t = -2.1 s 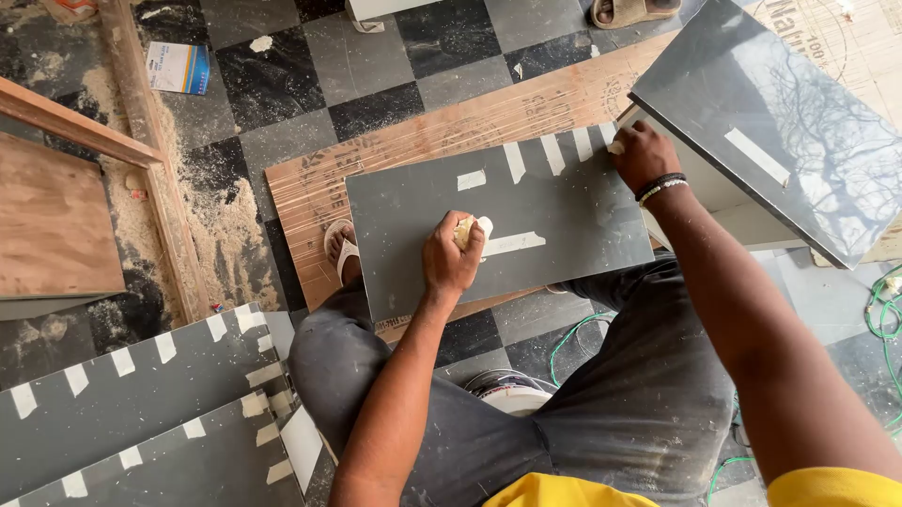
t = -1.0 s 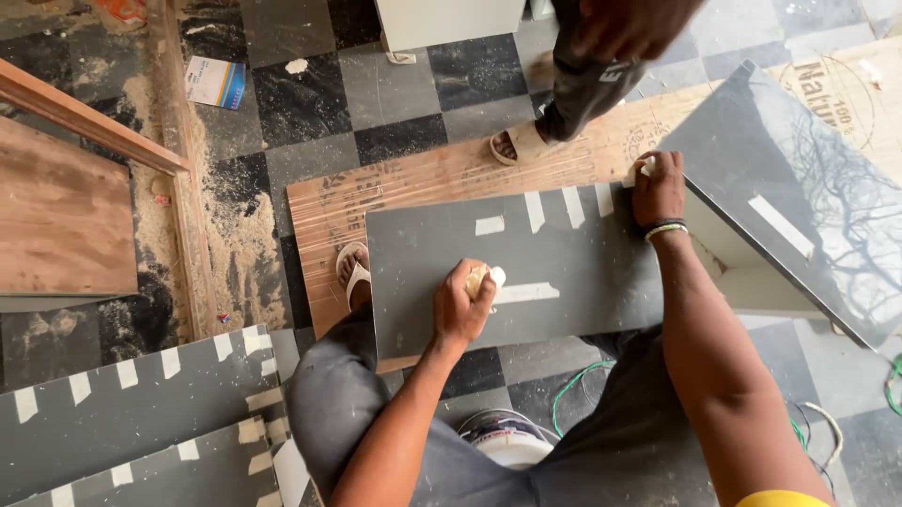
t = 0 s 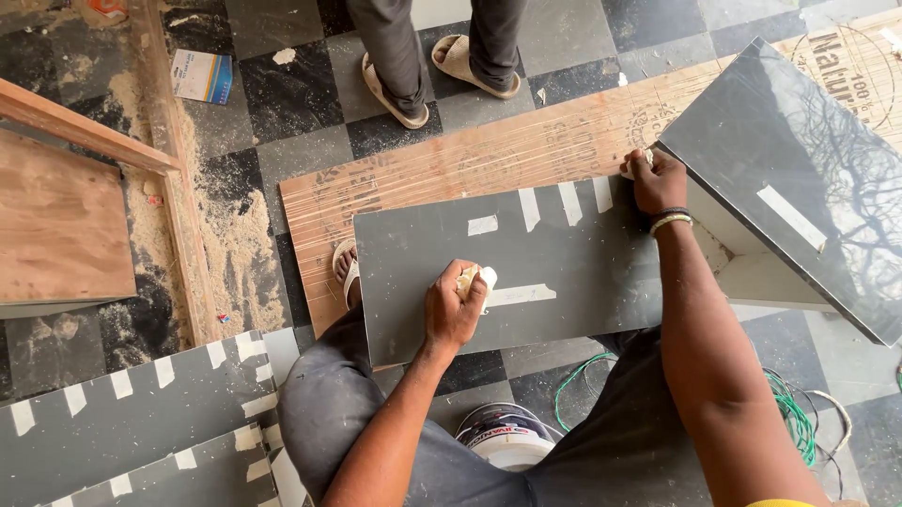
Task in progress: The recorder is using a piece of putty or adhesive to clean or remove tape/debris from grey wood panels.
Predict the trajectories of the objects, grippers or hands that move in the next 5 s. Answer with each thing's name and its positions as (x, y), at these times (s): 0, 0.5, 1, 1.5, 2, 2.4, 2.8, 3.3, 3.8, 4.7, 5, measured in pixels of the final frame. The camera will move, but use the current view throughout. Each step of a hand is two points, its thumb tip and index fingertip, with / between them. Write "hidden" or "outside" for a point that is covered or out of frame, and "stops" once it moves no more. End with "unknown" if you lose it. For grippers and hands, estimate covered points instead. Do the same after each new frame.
crumpled masking tape ball: (475, 282) (473, 281) (494, 281) (486, 287) (493, 282) (493, 287) (495, 285) (499, 284) (483, 273) (495, 286) (478, 279)
masking tape strip: (637, 161) (639, 163) hidden hidden hidden hidden hidden (574, 149) hidden hidden hidden
left hand: (485, 276)/(478, 273) (483, 277)/(477, 273) (505, 278)/(492, 271) (495, 282)/(483, 278) (503, 280)/(490, 275) (501, 283)/(490, 280) (503, 282)/(493, 278) (505, 282)/(499, 258) (504, 275)/(499, 251) (511, 284)/(499, 271) (491, 277)/(447, 235)
right hand: (634, 149)/(628, 161) (636, 155)/(630, 148) (626, 151)/(616, 150) (593, 151)/(589, 150) (593, 149)/(584, 152) (604, 145)/(594, 144) (608, 141)/(595, 141) (578, 150)/(568, 133) (527, 299)/(509, 266) (551, 224)/(555, 227) (557, 231)/(553, 224)

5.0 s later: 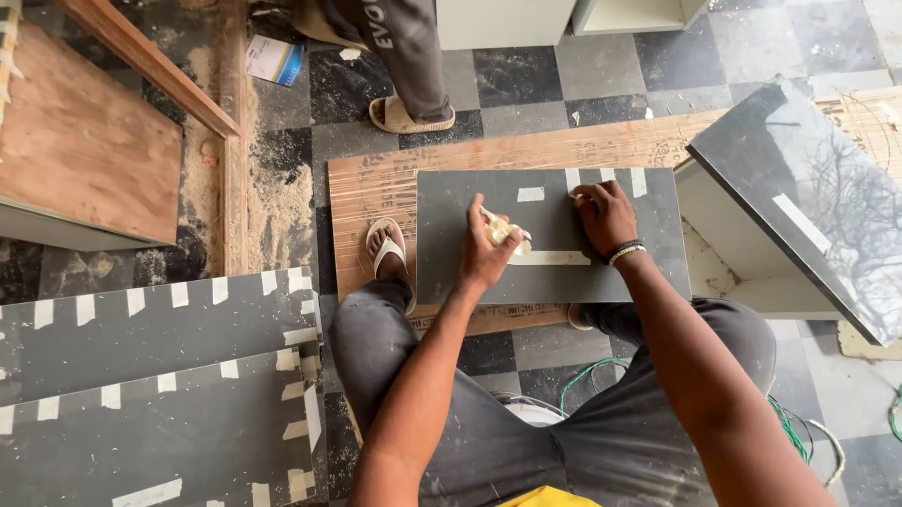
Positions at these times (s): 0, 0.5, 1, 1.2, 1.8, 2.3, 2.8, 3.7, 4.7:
crumpled masking tape ball: (505, 234) (489, 230) (488, 226) (488, 227) (488, 227) (488, 226) (490, 225) stops
masking tape strip: (572, 182) (572, 182) (567, 179) (566, 175) (563, 168) (556, 165) (630, 134) hidden hidden
left hand: (519, 229)/(480, 195) (503, 223)/(464, 189) (501, 220)/(480, 206) stops
right hand: (580, 199)/(577, 194) (583, 172)/(588, 171) (569, 191)/(577, 190) (573, 162)/(576, 165) (559, 184)/(560, 163) (553, 158)/(560, 173) (625, 129)/(617, 127) (607, 192)/(612, 192) (612, 195)/(611, 191)

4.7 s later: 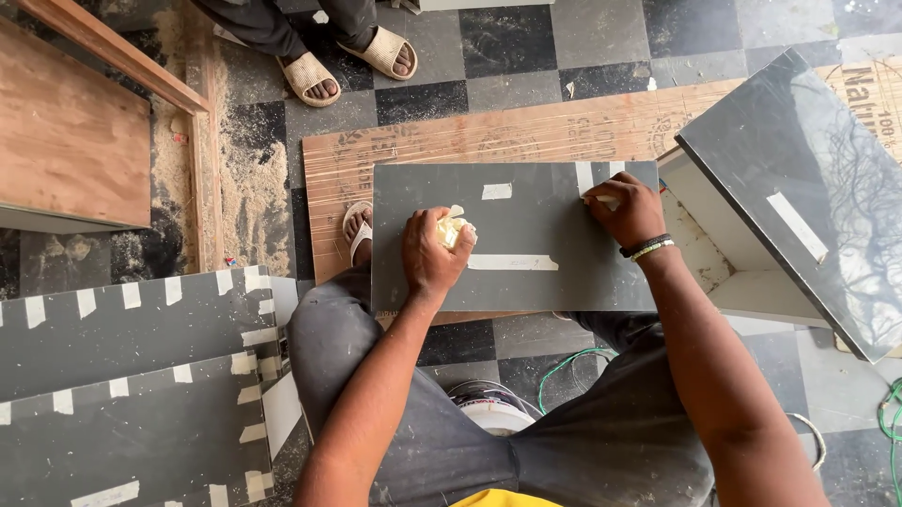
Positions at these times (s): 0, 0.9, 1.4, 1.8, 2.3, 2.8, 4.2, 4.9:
crumpled masking tape ball: (452, 228) (454, 232) (455, 230) (457, 232) (459, 230) (459, 228) (484, 266) (430, 213)
masking tape strip: (584, 177) (584, 183) (588, 168) (590, 171) (604, 144) (616, 114) (503, 250) hidden
left hand: (469, 226)/(446, 212) (471, 228)/(447, 214) (472, 228)/(448, 213) (473, 226)/(450, 213) (473, 224)/(450, 211) (474, 223)/(452, 210) (498, 272)/(507, 254) (428, 191)/(430, 186)
right hand: (589, 201)/(588, 197) (589, 199)/(590, 197) (610, 149)/(608, 149) (591, 179)/(589, 163) (592, 149)/(604, 148) (643, 97)/(644, 91) (515, 259)/(509, 249) (623, 180)/(621, 172)

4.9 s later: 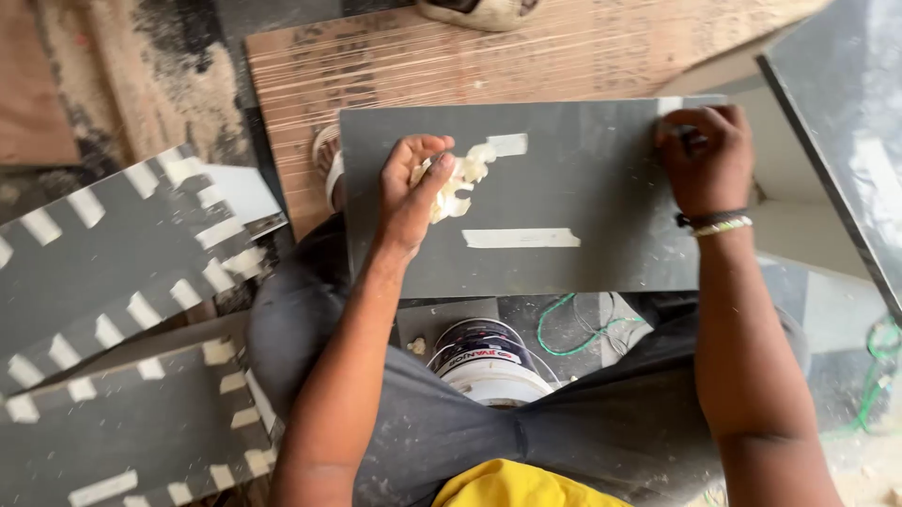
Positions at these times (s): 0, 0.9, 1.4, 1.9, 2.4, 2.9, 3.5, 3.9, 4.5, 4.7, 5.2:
crumpled masking tape ball: (448, 183) (474, 191) (477, 192) (481, 190) (485, 191) (485, 191) (491, 190) (490, 206) (561, 280) (547, 286) (554, 290)
masking tape strip: (669, 106) (669, 106) (651, 111) (647, 105) (660, 80) (652, 83) (558, 72) hidden hidden hidden hidden
left hand: (445, 156)/(447, 148) (452, 142)/(473, 166) (465, 151)/(479, 168) (472, 154)/(482, 166) (480, 157)/(487, 167) (482, 158)/(487, 168) (494, 161)/(494, 154) (478, 166)/(504, 165) (514, 255)/(569, 268) (490, 232)/(542, 220) (586, 310)/(560, 250)
right hand: (675, 133)/(674, 122) (658, 131)/(655, 128) (664, 133)/(661, 130) (656, 114)/(663, 114) (684, 51)/(690, 59) (652, 81)/(661, 78) (567, 49)/(578, 32) (499, 253)/(502, 209) (576, 223)/(559, 256) (561, 252)/(536, 259) (626, 264)/(558, 210)

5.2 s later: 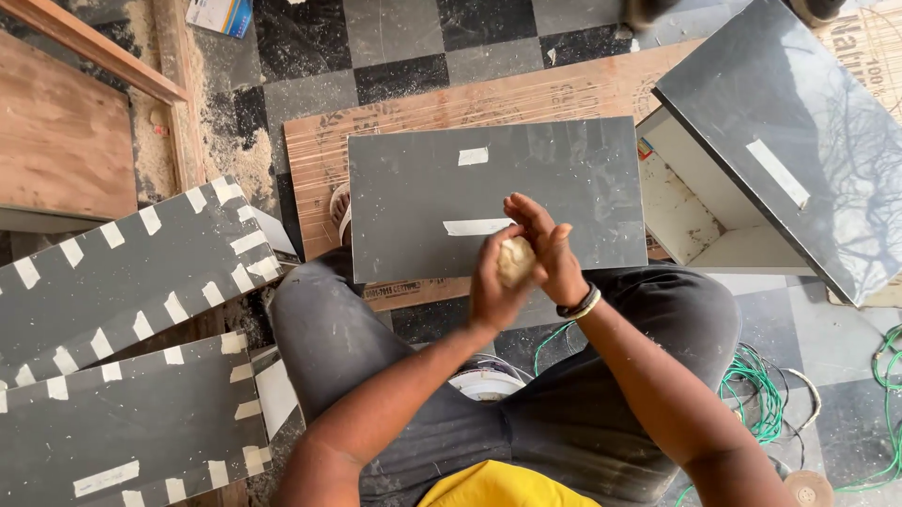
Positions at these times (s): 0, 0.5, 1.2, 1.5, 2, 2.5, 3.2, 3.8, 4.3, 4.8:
grey-fronted drawer with two labels: (496, 200) (496, 200) (496, 200) (496, 200) (498, 197) (497, 194) (492, 197) (483, 177) (460, 42) outside
crumpled masking tape ball: (514, 259) (500, 253) (500, 243) (498, 240) (340, 212) (350, 247) (340, 232) (323, 187) hidden hidden
left hand: (538, 267)/(518, 227) (473, 217)/(511, 232) (504, 224)/(513, 212) (492, 213)/(511, 212) (339, 175)/(321, 168) (377, 223)/(355, 234) (368, 200)/(349, 211) (361, 170)/(351, 171) (332, 36)/(308, 65) outside
right hand: (569, 228)/(516, 198) (487, 276)/(488, 212) (518, 237)/(498, 227) (511, 238)/(505, 215) (634, 170)/(634, 161) (632, 200)/(636, 209) (618, 201)/(631, 229) (639, 149)/(635, 167) (612, 16)/(614, 39) outside

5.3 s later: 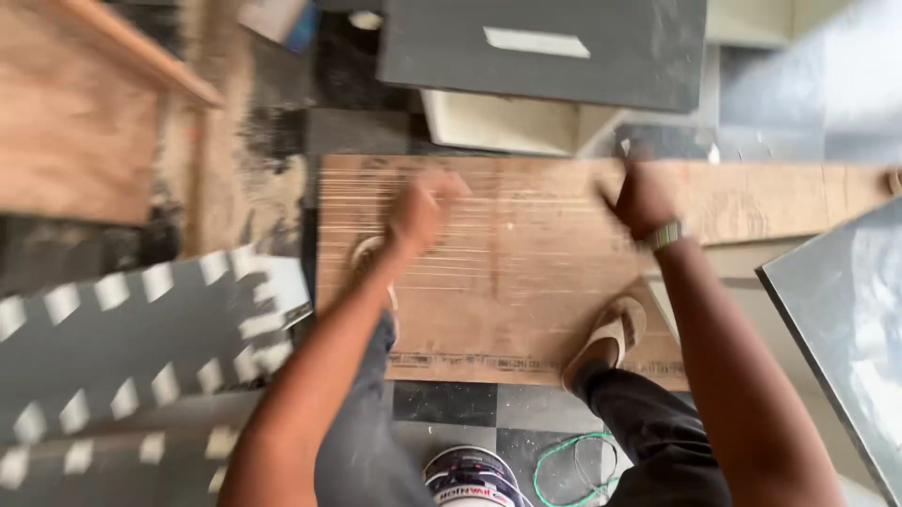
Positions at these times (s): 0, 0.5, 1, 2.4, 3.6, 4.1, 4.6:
crumpled masking tape ball: hidden (495, 425) outside outside hidden hidden hidden
grey-fronted drawer with taped edges: (141, 348) (141, 348) (141, 348) (130, 360) (125, 352) (154, 312) (232, 257)
left hand: (453, 180)/(448, 180) (516, 424)/(505, 384) outside/(230, 498) (15, 294)/outside unknown
right hand: (597, 189)/(617, 156) (498, 457)/(491, 412) (550, 414)/(540, 391) (271, 291)/(310, 301) (271, 294)/(283, 298) (302, 276)/(311, 281) (426, 246)/(424, 247)

